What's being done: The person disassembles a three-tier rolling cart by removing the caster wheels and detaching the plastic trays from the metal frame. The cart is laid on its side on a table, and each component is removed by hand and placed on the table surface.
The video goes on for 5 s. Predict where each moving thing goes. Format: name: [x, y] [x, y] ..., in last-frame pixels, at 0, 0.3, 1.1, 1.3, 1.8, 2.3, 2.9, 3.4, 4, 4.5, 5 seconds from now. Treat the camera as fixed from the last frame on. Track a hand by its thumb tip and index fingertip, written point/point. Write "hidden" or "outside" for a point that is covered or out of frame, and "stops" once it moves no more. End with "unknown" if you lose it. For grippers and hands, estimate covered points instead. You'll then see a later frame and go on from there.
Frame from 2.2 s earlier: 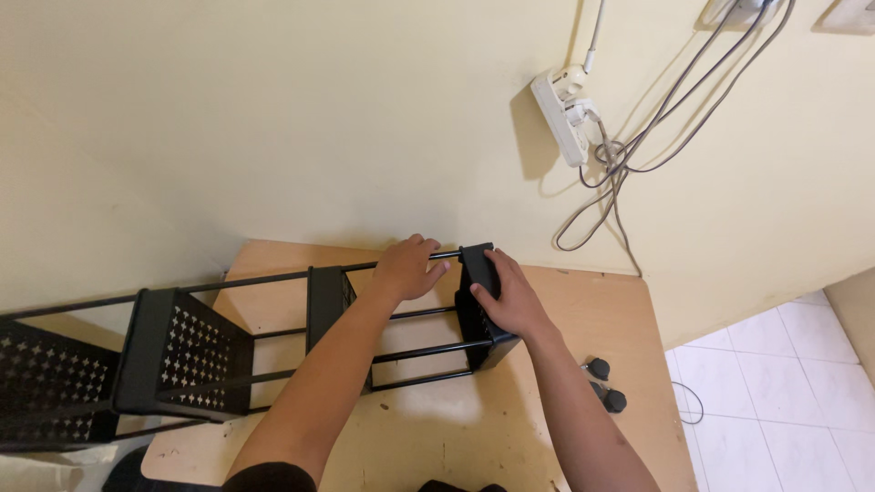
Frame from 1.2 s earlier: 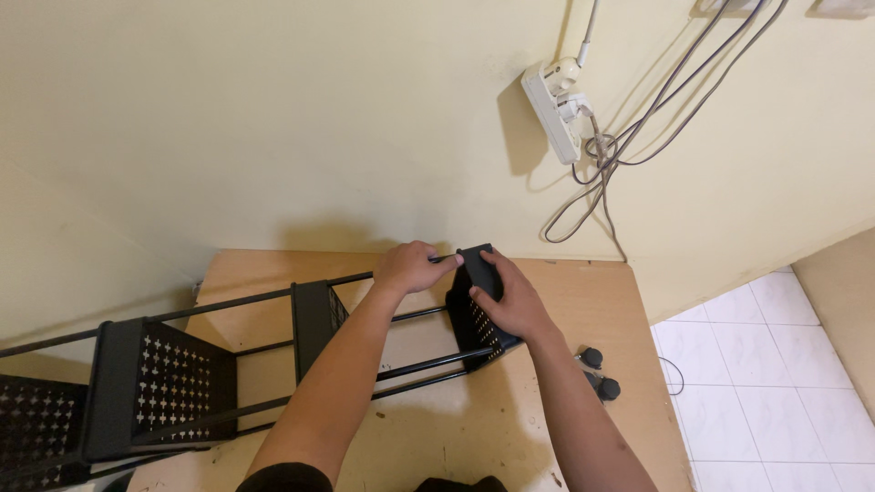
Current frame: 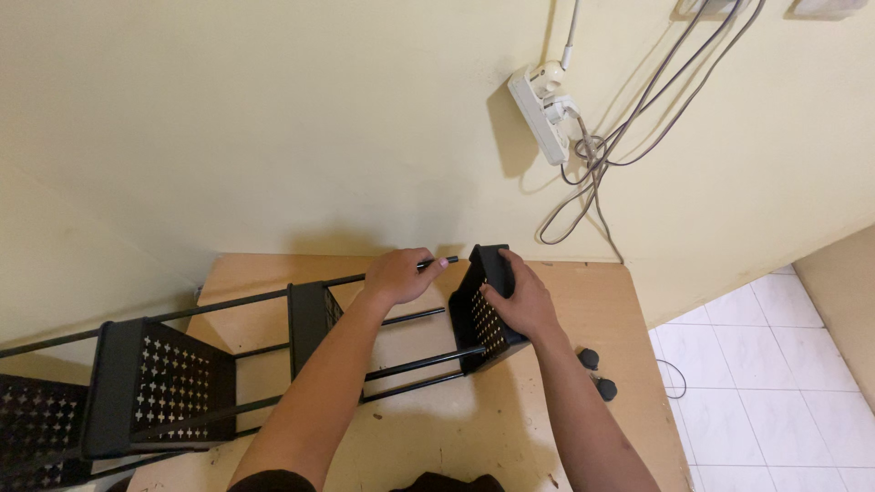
black perforated plastic tray: [485, 312] [493, 312] [535, 332] [524, 340] [498, 351] [498, 355] [502, 354] [522, 339] [536, 313] stops
left hand: [444, 262]/[431, 267] [424, 268]/[429, 260] [412, 316]/[389, 277] [410, 336]/[390, 299] [410, 339]/[392, 316] [425, 359]/[422, 350] [503, 429]/[486, 413] [506, 396]/[483, 389] [514, 361]/[488, 355] [516, 369]/[492, 362] [505, 380]/[496, 376]
right hand: [484, 289]/[505, 248] [498, 287]/[525, 251] [582, 328]/[612, 326] [576, 366]/[589, 367] [538, 405]/[531, 409] [552, 408]/[568, 399] [556, 412]/[555, 404] [564, 407]/[566, 396] [588, 392]/[600, 372] [587, 369]/[598, 337] [587, 357]/[594, 349]

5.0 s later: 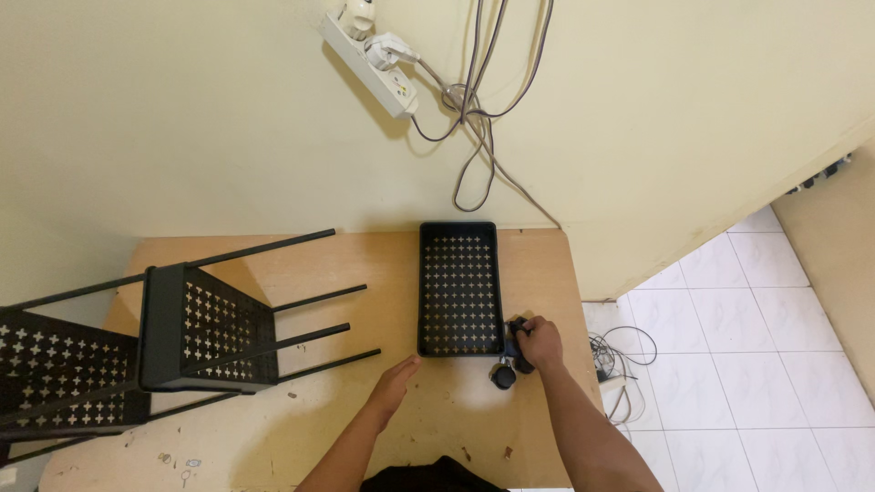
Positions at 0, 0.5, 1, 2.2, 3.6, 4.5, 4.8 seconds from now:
black caster wheel: [517, 325] [487, 323] [458, 345] stops
black caster wheel: [524, 364] hidden hidden [520, 351] [438, 335] stops
black caster wheel: [510, 347] [510, 347] [510, 347] [510, 347] [506, 346] [443, 368] [417, 358]
left hand: [416, 360]/[418, 356] [423, 363]/[420, 357] [424, 363]/[418, 356] [424, 368]/[418, 352] [432, 398]/[422, 356] [456, 372]/[452, 360] [435, 361]/[427, 357]
right hand: [519, 332]/[528, 324] [486, 328]/[498, 310] [483, 339]/[488, 324] [516, 351]/[538, 345] [503, 356]/[517, 336] [454, 383]/[468, 356] [488, 378]/[499, 358]

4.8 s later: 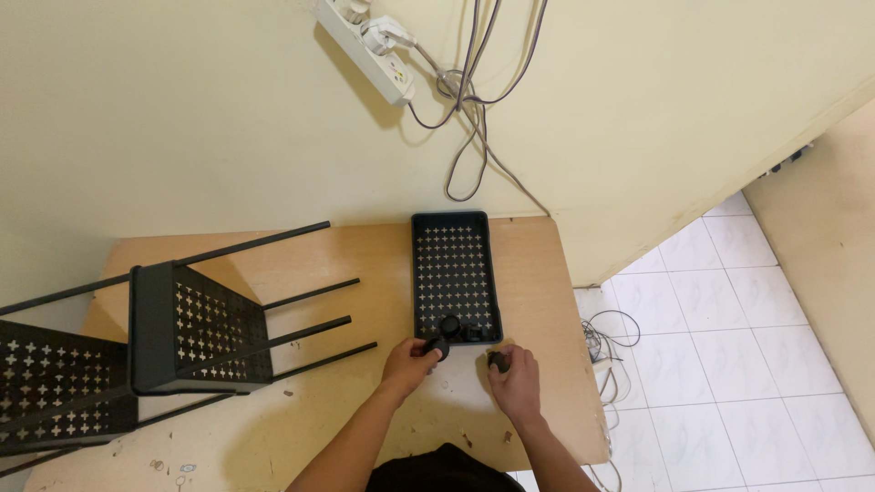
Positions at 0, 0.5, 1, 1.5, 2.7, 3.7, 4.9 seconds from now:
black cart frame with trays: [55, 383] [55, 383] [55, 383] [55, 383] [55, 383] [55, 383] [65, 333]
black perforated plastic tray: [454, 277] [454, 277] [454, 277] [454, 277] [477, 285] [495, 284] [495, 284]
black caster wheel: [436, 347] [427, 313] [458, 306] stops
black caster wheel: [498, 361] [501, 371] [503, 352] [483, 319] [507, 331] stops
left hand: [439, 352]/[430, 349] [438, 318]/[424, 313] [421, 323]/[421, 323] [425, 350]/[415, 338] [458, 358]/[437, 334] [261, 414]/[267, 403] [47, 360]/[68, 341]
right hand: [491, 367]/[501, 347] [492, 379]/[505, 359] [497, 352]/[509, 346] [478, 322]/[494, 312] [522, 344]/[523, 346] [438, 310]/[442, 301] [201, 364]/[211, 299]

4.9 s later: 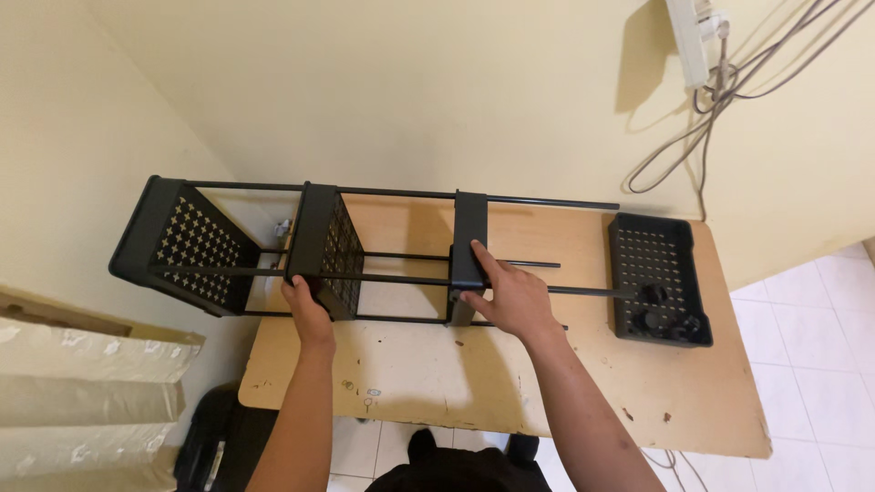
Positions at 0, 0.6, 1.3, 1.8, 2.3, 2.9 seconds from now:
black cart frame with trays: [325, 254] [362, 241] stops
left hand: [291, 278]/[295, 266] [435, 257]/[435, 240] [500, 249]/[498, 213] stops
right hand: [463, 298]/[476, 240] [539, 292]/[544, 270] [542, 281]/[551, 289] [539, 289]/[558, 288] [556, 280]/[558, 291] [550, 292]/[564, 287]

